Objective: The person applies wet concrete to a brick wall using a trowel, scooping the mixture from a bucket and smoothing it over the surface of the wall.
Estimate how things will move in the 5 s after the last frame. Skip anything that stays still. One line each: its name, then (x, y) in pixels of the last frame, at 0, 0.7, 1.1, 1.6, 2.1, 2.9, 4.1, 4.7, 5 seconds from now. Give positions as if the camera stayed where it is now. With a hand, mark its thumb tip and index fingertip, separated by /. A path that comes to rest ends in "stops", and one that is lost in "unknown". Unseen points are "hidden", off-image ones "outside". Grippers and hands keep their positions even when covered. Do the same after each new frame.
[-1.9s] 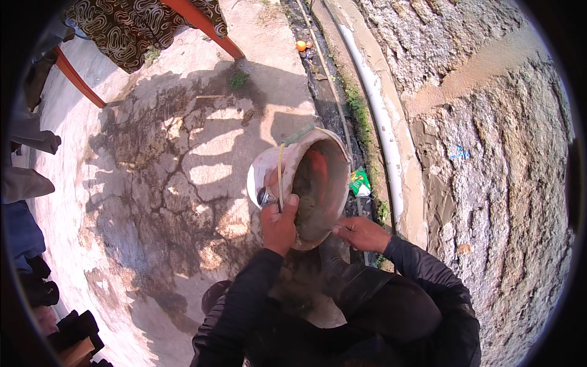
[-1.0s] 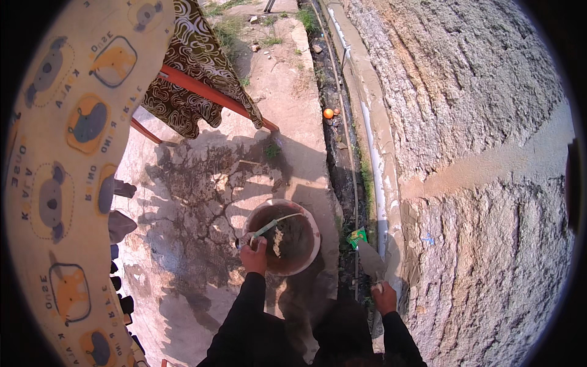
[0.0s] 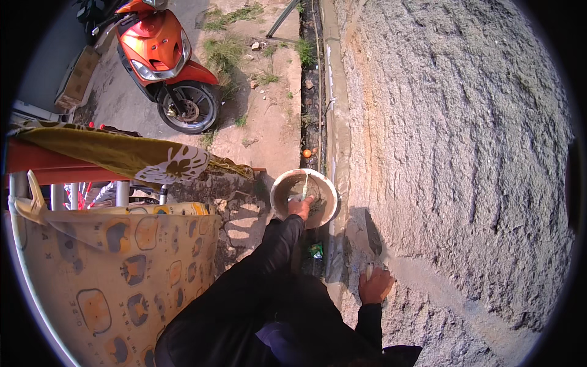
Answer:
white plastic bucket: (305, 197) (256, 103) (246, 62) (225, 13) outside outside outside stops
metal trowel with wooden handle: (372, 240) (401, 150) (368, 78) (336, 28) (302, 32) outside (275, 4) outside outside
left hand: (312, 196)/(306, 198) (259, 91)/(258, 98) (245, 55)/(244, 57) (215, 11)/(215, 14) outside outside outside outside outside
right hand: (362, 275)/(373, 270) (404, 181)/(413, 172) (374, 139)/(382, 137) (339, 39)/(341, 37) (299, 36)/(301, 38) outside (276, 6)/(279, 8) (284, 2)/(288, 4) outside/(302, 0)

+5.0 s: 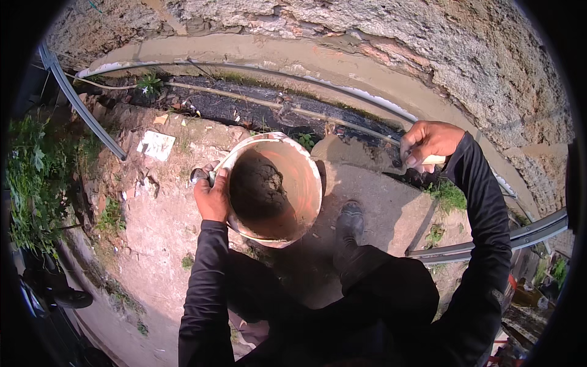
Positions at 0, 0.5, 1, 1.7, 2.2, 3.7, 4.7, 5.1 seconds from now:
white plastic bucket: (270, 189) (271, 187) (269, 187) (267, 187) (266, 189) (280, 196) (280, 198) (274, 193)
metal trowel with wooden handle: (362, 156) (410, 81) (369, 58) (386, 65) (424, 80) (285, 214) (311, 175) (286, 210)
left hand: (221, 170)/(217, 164) (222, 175)/(220, 170) (218, 171)/(215, 168) (219, 168)/(218, 165) (214, 170)/(214, 165) (246, 183)/(242, 178) (246, 182)/(238, 177) (232, 174)/(229, 172)
right hand: (408, 159)/(407, 159) (427, 103)/(431, 107) (385, 69)/(391, 71) (410, 81)/(417, 78) (436, 98)/(444, 96) (312, 219)/(317, 211) (331, 186)/(338, 184) (312, 217)/(317, 210)

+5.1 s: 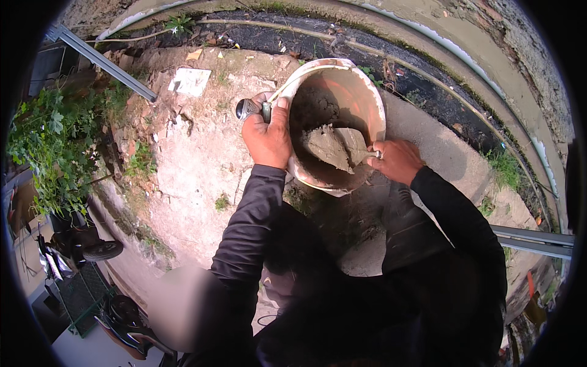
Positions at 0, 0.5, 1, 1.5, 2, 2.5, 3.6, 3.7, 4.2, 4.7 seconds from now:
white plastic bucket: (332, 126) (321, 121) (339, 121) (343, 116) (330, 119) (332, 117) (324, 120) (323, 120) (327, 118) (331, 118)
metal trowel with wooden handle: (341, 149) (386, 183) (484, 38) (450, 0) outside (475, 0) (480, 51) (490, 61) (416, 16) (499, 74)
left hand: (282, 99)/(277, 97) (266, 96)/(262, 94) (287, 89)/(284, 87) (297, 79)/(293, 76) (278, 88)/(275, 86) (278, 84)/(276, 82) (260, 87)/(260, 88) (260, 88)/(260, 89) (270, 81)/(269, 81) (270, 81)/(271, 81)
right hand: (371, 161)/(377, 153) (441, 184)/(447, 170) (499, 65)/(505, 72) (471, 25)/(479, 28) (504, 25)/(507, 25) (483, 16)/(487, 14) (494, 72)/(498, 78) (498, 80)/(501, 87) (412, 32)/(417, 41) (509, 101)/(511, 103)

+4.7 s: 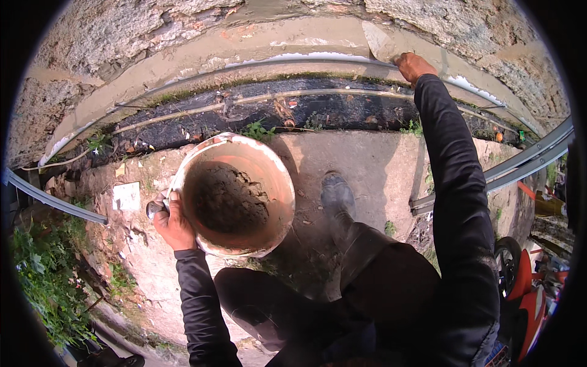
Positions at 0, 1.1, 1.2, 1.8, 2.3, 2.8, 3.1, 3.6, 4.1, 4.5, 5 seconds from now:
white plastic bucket: (235, 195) (236, 214) (231, 219) (224, 218) (222, 219) (222, 219) (223, 212) stops
metal trowel with wooden handle: (382, 44) (262, 219) (253, 210) (219, 148) (240, 24) (245, 4) outside outside outside outside outside
left hand: (172, 192)/(174, 190) (208, 224)/(196, 217) (198, 228)/(187, 223) (182, 245)/(182, 242) (180, 245)/(178, 241) (179, 246)/(178, 242) (180, 242)/(178, 239) (175, 241)/(176, 239) stops
right hand: (402, 64)/(407, 63) (287, 225)/(289, 214) (286, 217)/(285, 201) (246, 111)/(255, 109) (271, 44)/(280, 35) (267, 13)/(276, 3) (297, 13)/(308, 5) outside outside outside (319, 5)/outside

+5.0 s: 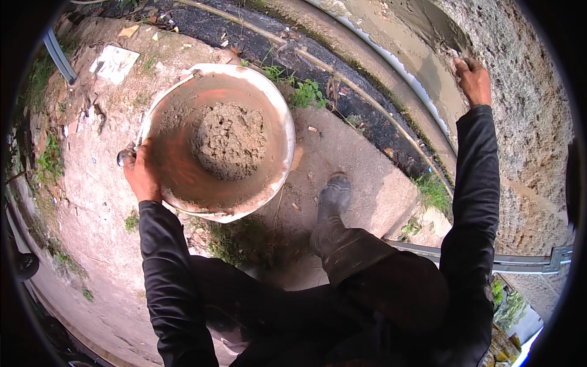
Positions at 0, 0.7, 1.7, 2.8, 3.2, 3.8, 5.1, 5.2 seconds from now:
white plastic bucket: (218, 142) (223, 139) (220, 140) (214, 142) (215, 142) (209, 139) (269, 171) (261, 172)
metal trowel with wooden handle: (446, 32) (426, 20) (396, 10) (388, 21) (371, 15) (349, 1) (282, 188) (275, 189)
left hand: (143, 142)/(145, 138) (142, 143)/(147, 140) (145, 138)/(148, 135) (143, 137)/(147, 139) (143, 139)/(147, 139) (139, 140)/(144, 141) (256, 172)/(252, 151) (248, 172)/(243, 148)
right hand: (454, 58)/(459, 59) (428, 35)/(435, 34) (410, 18)/(420, 22) (405, 36)/(410, 51) (398, 32)/(405, 37) (360, 23)/(363, 26) (310, 192)/(315, 187) (298, 200)/(305, 196)

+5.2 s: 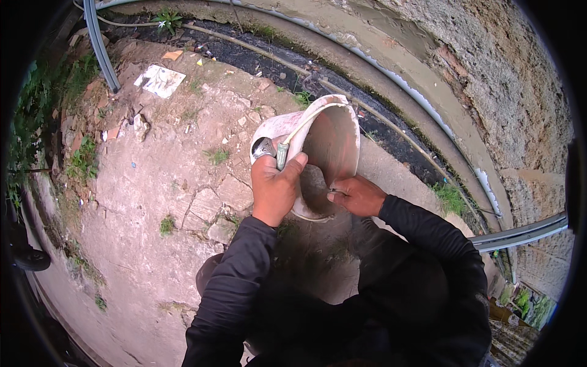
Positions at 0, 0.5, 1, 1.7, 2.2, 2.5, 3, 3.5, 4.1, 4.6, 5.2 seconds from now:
white plastic bucket: (312, 156) (287, 150) (273, 151) (281, 144) (279, 145) (277, 145) (284, 140) (302, 144) (283, 150) (283, 145) (282, 143)
metal trowel with wooden handle: (315, 188) (305, 149) outside (388, 37) (375, 33) (370, 23) (328, 77) (296, 162) (321, 122) (415, 24) (418, 22)
left hand: (302, 155)/(297, 138) (225, 146)/(231, 146) (206, 153)/(208, 152) (215, 135)/(216, 132) (212, 137)/(212, 134) (209, 138)/(210, 135) (223, 128)/(227, 124) (255, 136)/(254, 128) (217, 149)/(218, 144) (219, 137)/(221, 130) (215, 135)/(217, 130)
right hand: (336, 195)/(341, 194) (341, 174)/(347, 165) (410, 16)/(411, 25) (406, 54)/(409, 63) (390, 43)/(391, 53) (388, 41)/(397, 44) (376, 83)/(387, 75) (326, 167)/(333, 160) (383, 120)/(387, 123) (424, 52)/(427, 61) (428, 46)/(439, 52)

